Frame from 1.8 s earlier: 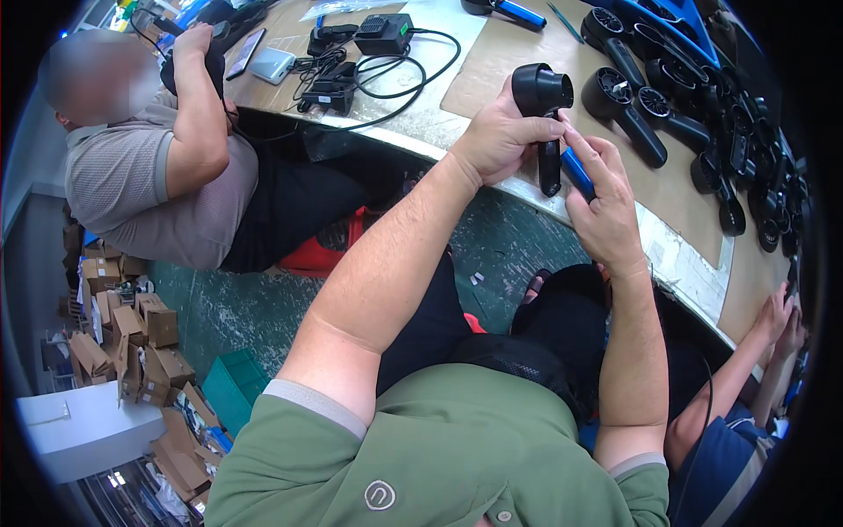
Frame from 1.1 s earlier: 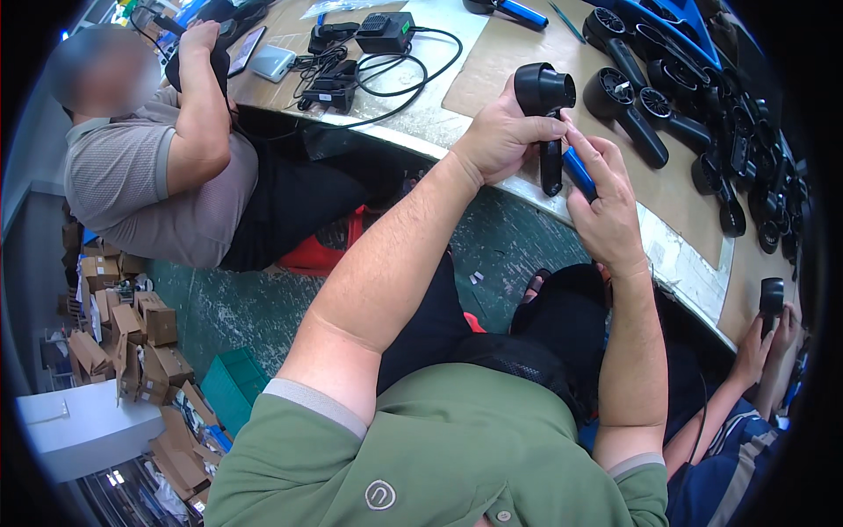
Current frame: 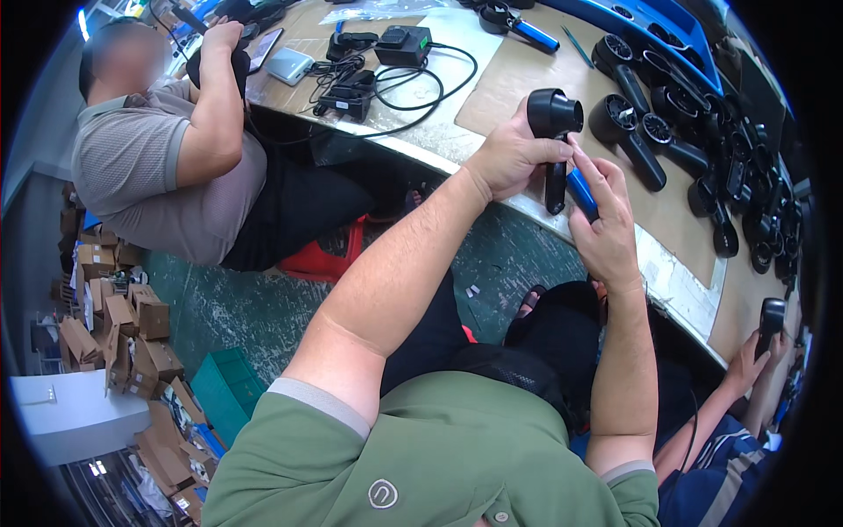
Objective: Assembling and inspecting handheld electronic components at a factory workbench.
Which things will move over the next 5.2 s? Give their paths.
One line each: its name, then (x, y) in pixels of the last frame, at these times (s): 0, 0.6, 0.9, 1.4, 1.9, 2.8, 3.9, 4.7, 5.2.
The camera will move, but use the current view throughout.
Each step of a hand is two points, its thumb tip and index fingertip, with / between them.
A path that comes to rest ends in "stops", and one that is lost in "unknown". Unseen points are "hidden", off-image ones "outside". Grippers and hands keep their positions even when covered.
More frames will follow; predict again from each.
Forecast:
right hand: (585, 213)/(572, 151) (592, 209)/(597, 152) (597, 209)/(603, 157) (598, 203)/(603, 158) (596, 205)/(595, 162) (587, 203)/(587, 162) (594, 205)/(591, 166) stops

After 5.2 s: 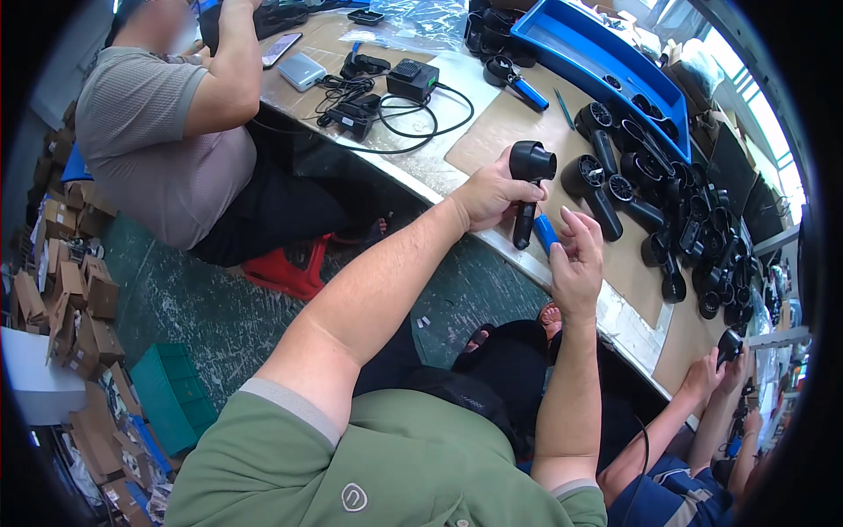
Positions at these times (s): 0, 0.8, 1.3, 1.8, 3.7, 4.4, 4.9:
black handheld fan housing: (529, 179) (530, 179) (531, 180) (531, 179) (530, 179) (529, 173) (555, 173)

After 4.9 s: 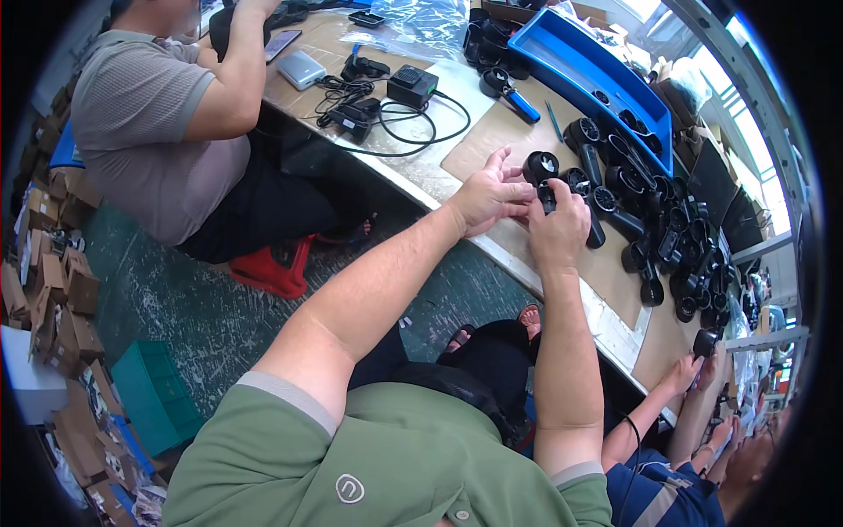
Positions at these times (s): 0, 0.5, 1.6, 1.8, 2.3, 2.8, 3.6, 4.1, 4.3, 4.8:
black handheld fan housing: (543, 182) (519, 170) hidden hidden hidden hidden hidden hidden hidden hidden
left hand: (527, 187)/(514, 152) (427, 248)/(430, 216) (311, 87)/(307, 75) stops
right hand: (532, 199)/(546, 184) (515, 199)/(530, 180) (331, 82)/(342, 80) (332, 89)/(345, 89) (338, 91)/(351, 94) stops

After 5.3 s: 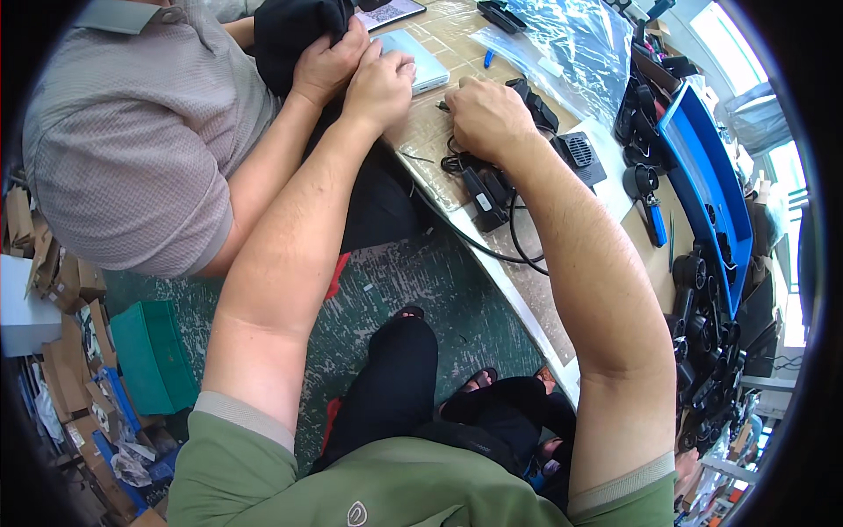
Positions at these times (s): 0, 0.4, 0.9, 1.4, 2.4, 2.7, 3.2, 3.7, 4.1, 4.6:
black USB cable: (445, 108) (441, 107) (451, 105) (451, 101) (479, 123) stops
left hand: (411, 66)/(401, 50) (410, 49)/(396, 37) (402, 49)/(399, 40) (403, 49)/(400, 41) (388, 46)/(392, 35) (569, 213)/(588, 197) (595, 309)/(614, 288) (592, 316)/(614, 298) (577, 311)/(595, 306) (573, 307)/(578, 305)
right hand: (458, 111)/(468, 114) (459, 117)/(465, 121) (463, 110)/(469, 118) (462, 109)/(468, 117) (581, 277)/(581, 283) (563, 368)/(562, 369) (560, 365)/(560, 365) (556, 368)/(557, 368) (551, 368)/(553, 377) (563, 388)/(564, 385)

